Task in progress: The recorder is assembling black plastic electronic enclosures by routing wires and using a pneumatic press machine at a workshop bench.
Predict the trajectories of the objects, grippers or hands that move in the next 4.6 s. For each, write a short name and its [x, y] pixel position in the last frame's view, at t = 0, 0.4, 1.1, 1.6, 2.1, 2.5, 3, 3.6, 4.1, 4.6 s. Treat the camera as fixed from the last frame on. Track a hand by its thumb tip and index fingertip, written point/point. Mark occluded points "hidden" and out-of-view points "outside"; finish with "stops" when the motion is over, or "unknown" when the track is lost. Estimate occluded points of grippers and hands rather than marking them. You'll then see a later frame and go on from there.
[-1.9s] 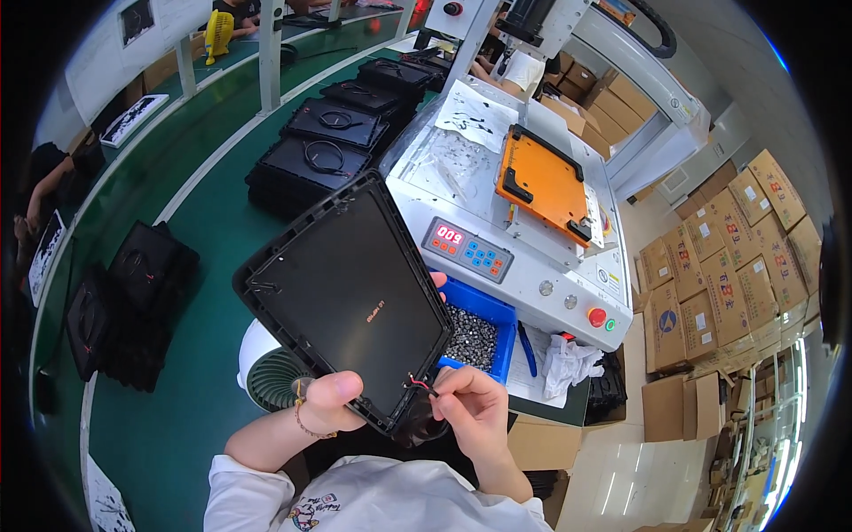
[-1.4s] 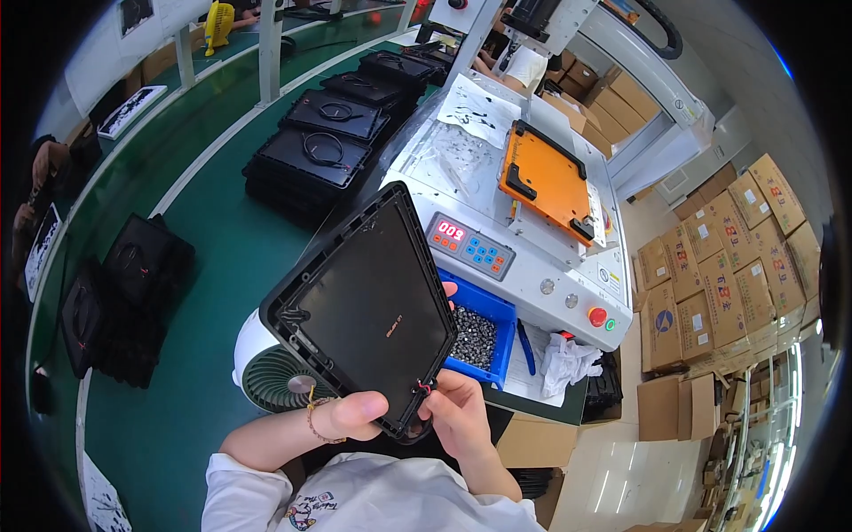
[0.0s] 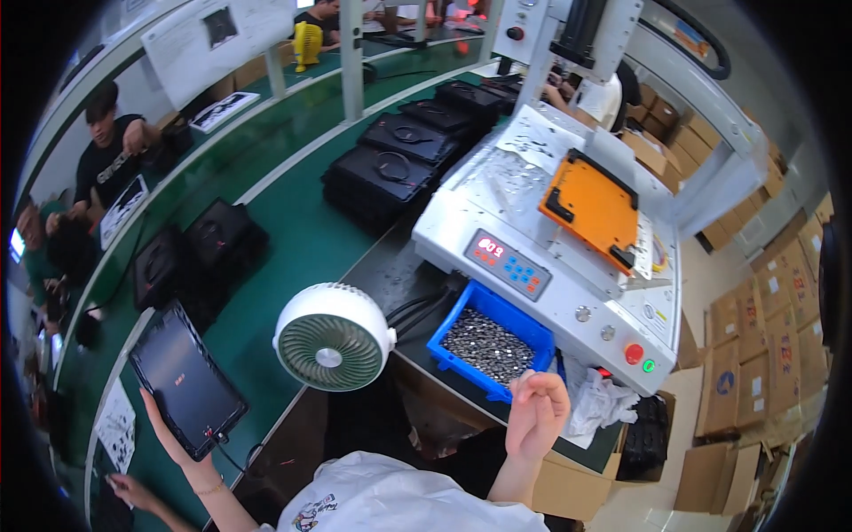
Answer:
black plastic enclosure with wire: [188, 379] [191, 456] [174, 439] stops
black plastic enclosure with coiled wire: [381, 173] [381, 173] [381, 173] [376, 173] [323, 175] [322, 195] [364, 247] [374, 255] [381, 267] [504, 204]
left hand: [145, 397]/[161, 374] [128, 478]/[124, 464] [283, 248]/[298, 260] [374, 183]/[381, 210] [305, 208]/[315, 180] [324, 235]/[311, 183] [379, 310]/[355, 228] [390, 317]/[362, 236] [400, 317]/[376, 255] [434, 380]/[443, 351]
right hand: [544, 403]/[530, 381] [545, 385]/[533, 376] [509, 354]/[507, 345] [493, 365]/[495, 358] [510, 345]/[511, 340] [483, 347]/[482, 338] [438, 367]/[436, 352] [419, 370]/[421, 349] [380, 371]/[461, 248] [483, 279]/[573, 199]

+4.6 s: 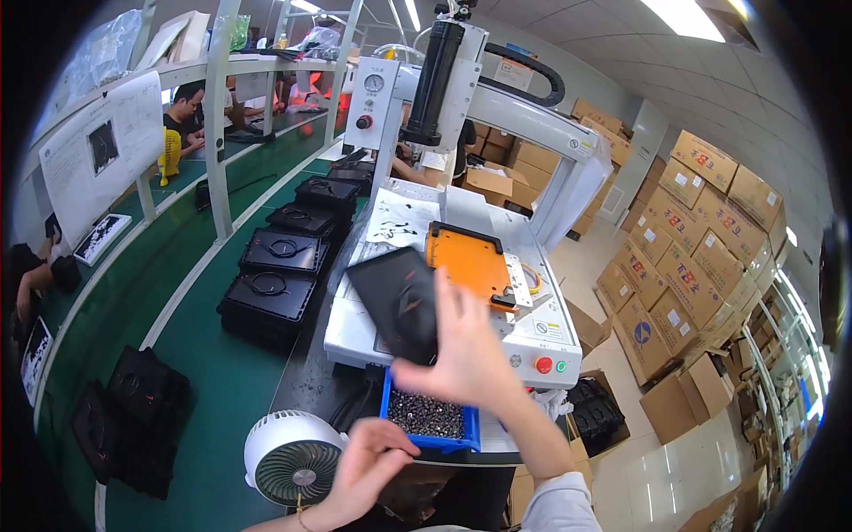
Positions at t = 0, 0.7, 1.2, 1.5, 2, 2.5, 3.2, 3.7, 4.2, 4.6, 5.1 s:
black plastic enclosure with coiled wire: [399, 301] [464, 258] [460, 237] stops
stack of black enclosures: [266, 303] [266, 303] [266, 303] [266, 303] [266, 303] [273, 301] [276, 305] [272, 300] [274, 299] [267, 302] [225, 322]
left hand: [401, 456]/[394, 431] [426, 490]/[420, 487] [425, 500]/[420, 495] [424, 504]/[422, 499] [244, 332]/[260, 371] [240, 301]/[256, 337] [209, 310]/[225, 308] [217, 306]/[228, 304] [230, 307]/[229, 294] [224, 315]/[223, 305] [211, 359]/[193, 353]
right hand: [402, 365]/[452, 274] [438, 255]/[492, 238] [553, 378]/[567, 358] [545, 383]/[566, 359] [492, 404]/[496, 390] [459, 409]/[457, 403] [301, 340]/[304, 341] [265, 328]/[257, 352] [260, 333]/[249, 362] [255, 337]/[248, 377] [244, 336]/[242, 380]

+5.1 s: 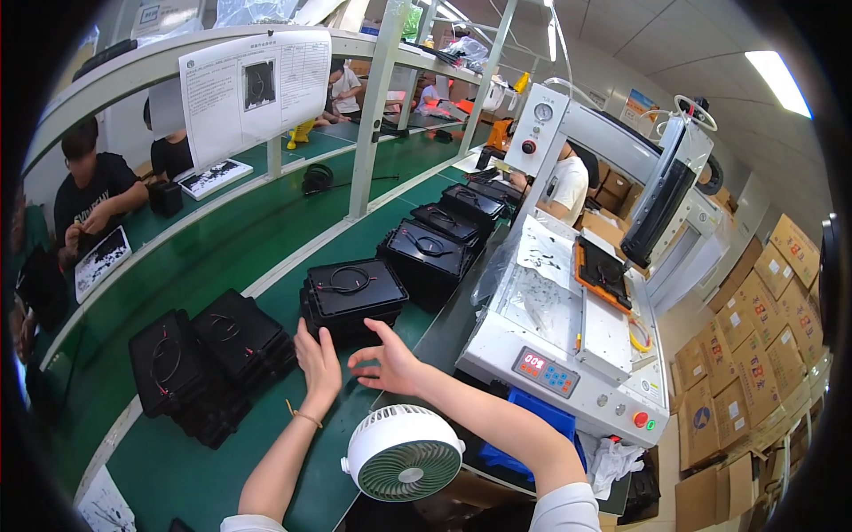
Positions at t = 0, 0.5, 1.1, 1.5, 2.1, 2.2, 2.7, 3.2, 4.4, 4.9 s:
stack of black enclosures: [353, 299] [340, 299] [345, 299] [341, 301] [300, 298] stops
stack of black enclosures: [426, 262] [426, 262] [426, 262] [426, 262] [426, 262] [426, 262] [426, 262] [426, 262] [426, 262] [384, 254]
left hand: [324, 330]/[302, 318] [349, 338]/[303, 313] [346, 331]/[299, 317] [357, 339]/[321, 333] [351, 344]/[303, 336] [356, 347]/[307, 337] [388, 329]/[378, 318] [381, 325]/[372, 320] [376, 314]/[369, 307] [388, 310]/[388, 305]
right hand: [371, 319]/[354, 361] [390, 285]/[378, 308] [375, 277]/[351, 293] [374, 267]/[356, 287] [359, 266]/[334, 288] [365, 280]/[352, 291] [394, 304]/[418, 307] [383, 310]/[383, 311] [396, 300]/[397, 291] [419, 278]/[421, 259]

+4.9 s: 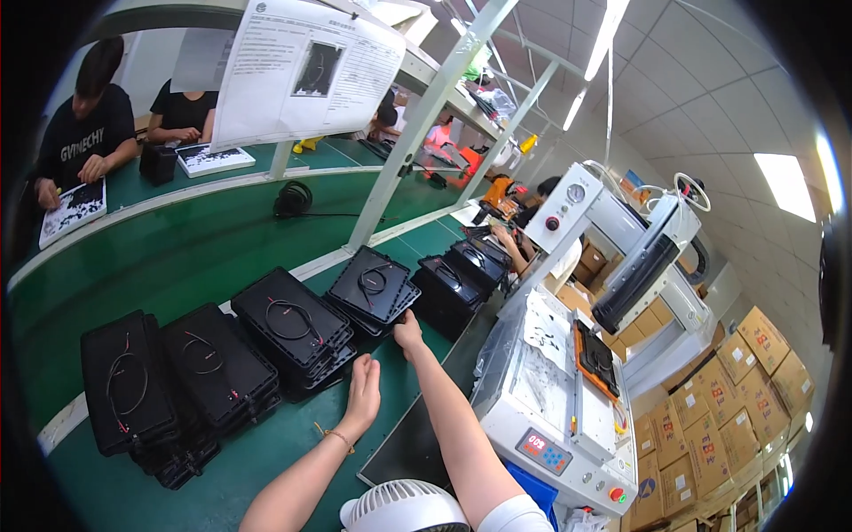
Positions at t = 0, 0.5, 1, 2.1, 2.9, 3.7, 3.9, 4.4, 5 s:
stack of black enclosures: [373, 294] [366, 299] [354, 304] [348, 291] stops
stack of black enclosures: [446, 294] [446, 294] [446, 294] [446, 294] [446, 294] [446, 294] [446, 294] [427, 291] [423, 288]
left hand: [376, 361]/[372, 353] [367, 362]/[355, 341] [370, 354]/[347, 341] [375, 366]/[347, 344] [379, 368]/[357, 348] [383, 373]/[378, 371] [388, 382]/[383, 384] [390, 386]/[385, 389] [389, 388]/[385, 391]
right hand: [401, 325]/[406, 305] [395, 351]/[407, 339] [386, 362]/[390, 357] [419, 324]/[431, 326] [417, 332]/[420, 335] [401, 333]/[402, 331] [396, 337]/[402, 334] [447, 275]/[471, 280] [416, 290]/[455, 277]

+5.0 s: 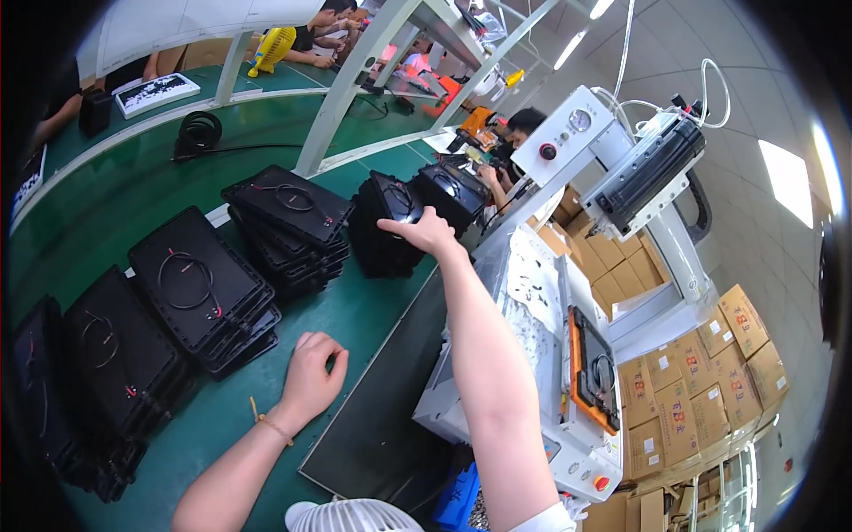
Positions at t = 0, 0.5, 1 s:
left hand: [340, 355]/[335, 358] [337, 355]/[329, 358] [352, 374]/[328, 384]

